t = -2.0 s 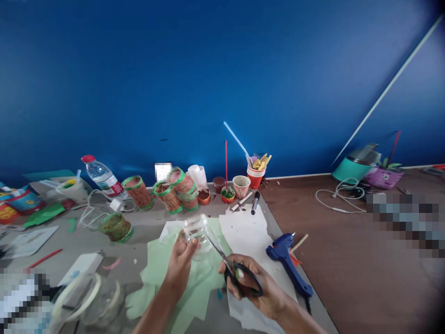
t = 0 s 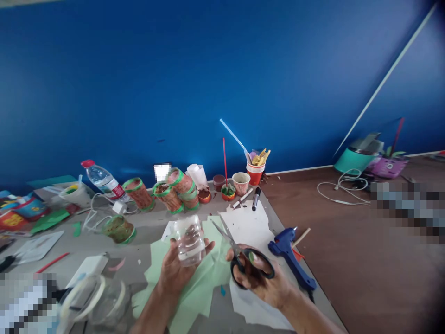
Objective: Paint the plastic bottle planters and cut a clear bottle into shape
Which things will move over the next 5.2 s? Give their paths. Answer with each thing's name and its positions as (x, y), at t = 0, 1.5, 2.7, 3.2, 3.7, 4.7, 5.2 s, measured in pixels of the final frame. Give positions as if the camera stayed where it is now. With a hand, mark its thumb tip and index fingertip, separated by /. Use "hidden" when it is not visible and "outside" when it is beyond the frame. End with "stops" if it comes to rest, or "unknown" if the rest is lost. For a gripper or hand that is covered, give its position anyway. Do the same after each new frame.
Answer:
clear cut plastic bottle section: (189, 239) (195, 241) (199, 242) (196, 240) (195, 236) (196, 236) (197, 239)
black-handled scissors: (239, 254) (233, 265) (240, 259) (233, 260) (232, 262) stops
left hand: (172, 239)/(191, 230) (186, 242)/(195, 237) (199, 241)/(204, 233) (198, 238)/(196, 227) (197, 237)/(197, 228) (199, 238)/(195, 224) (207, 243)/(195, 226)
right hand: (252, 258)/(232, 260) (242, 269)/(224, 275) (253, 263)/(231, 269) (242, 265)/(226, 270) (240, 264)/(224, 274) (238, 271)/(222, 275) (237, 267)/(222, 275)

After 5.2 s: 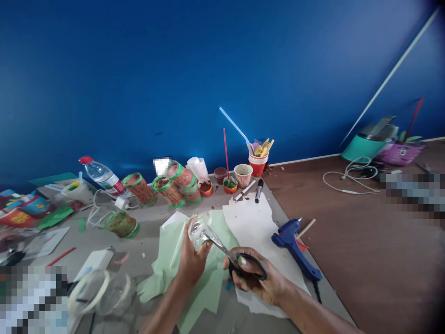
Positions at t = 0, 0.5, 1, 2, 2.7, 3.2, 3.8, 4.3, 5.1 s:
clear cut plastic bottle section: (200, 233) (203, 234) (207, 234) hidden (217, 242) (226, 248) (225, 252) stops
black-handled scissors: (234, 258) (233, 260) (231, 265) (235, 233) (243, 232) stops
left hand: (209, 237)/(197, 219) (210, 238)/(209, 225) (210, 241)/(215, 229) unknown
right hand: (240, 261)/(226, 268) (240, 265)/(225, 269) (235, 271)/(223, 272) (238, 245)/(235, 225) (248, 240)/(242, 232) (235, 257)/(227, 229) (230, 254)/(234, 256) (229, 255)/(235, 264) (230, 251)/(237, 256)

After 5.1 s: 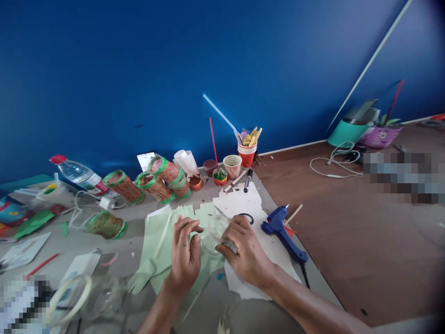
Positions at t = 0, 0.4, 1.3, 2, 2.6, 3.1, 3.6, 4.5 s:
clear cut plastic bottle section: (212, 245) (214, 240) (210, 252) (225, 300) (211, 274) (209, 250) (213, 248) (232, 299)
strip of clear tape: hidden hidden (197, 238) (200, 249) hidden hidden (211, 237) (199, 241)
left hand: (199, 235)/(203, 224) (205, 236)/(209, 236) (188, 225)/(193, 229) (189, 225)/(191, 230) (155, 228)/(172, 212) (190, 230)/(192, 237) (204, 238)/(209, 232) (183, 219)/(184, 222)
right hand: (219, 243)/(225, 248) (218, 243)/(221, 250) (218, 262)/(230, 274) (248, 289)/(251, 277) (231, 255)/(235, 262) (250, 240)/(229, 229) (219, 242)/(215, 240) outside/(272, 327)

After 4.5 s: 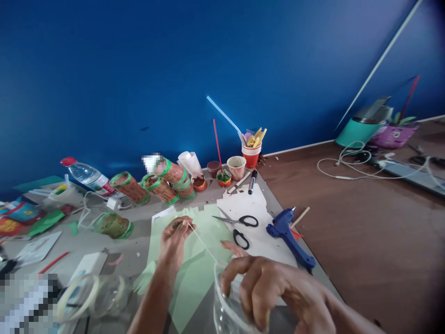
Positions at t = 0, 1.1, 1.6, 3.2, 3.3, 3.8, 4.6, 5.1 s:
clear cut plastic bottle section: (236, 304) (237, 265) (219, 267) (425, 308) (425, 308) (425, 308) hidden hidden
strip of clear tape: (204, 244) hidden hidden (178, 211) (194, 220) (202, 221) (217, 224) (225, 231)
left hand: (188, 220)/(188, 223) (225, 266)/(218, 247) (211, 243)/(210, 250) (172, 218)/(174, 218) (187, 221)/(187, 220) (209, 233)/(215, 231) (193, 262)/(222, 226) (190, 250)/(221, 244)
right hand: outside (242, 259)/(240, 257) (241, 253)/(237, 250) (322, 238)/(316, 249) (319, 238)/(312, 252) (262, 231)/(249, 237) (227, 249)/(227, 242) (235, 237)/(236, 234)

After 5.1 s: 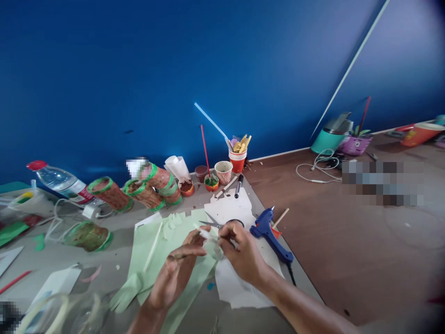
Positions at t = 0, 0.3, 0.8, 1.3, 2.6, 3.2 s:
strip of clear tape: (210, 236) (206, 248) (203, 252) (202, 252) (210, 252) outside
left hand: (174, 258)/(205, 249) (211, 272)/(203, 228) (202, 255)/(205, 244) (193, 249)/(200, 248) (194, 251)/(198, 241) (187, 247)/(196, 241)
right hand: (220, 241)/(221, 239) (215, 245)/(208, 243) (212, 242)/(211, 254) (220, 235)/(214, 252) (210, 242)/(212, 251) outside

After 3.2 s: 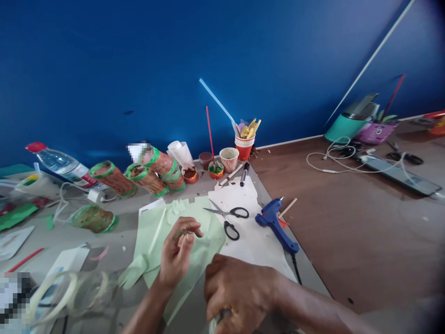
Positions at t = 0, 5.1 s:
right hand: outside/(214, 325) outside

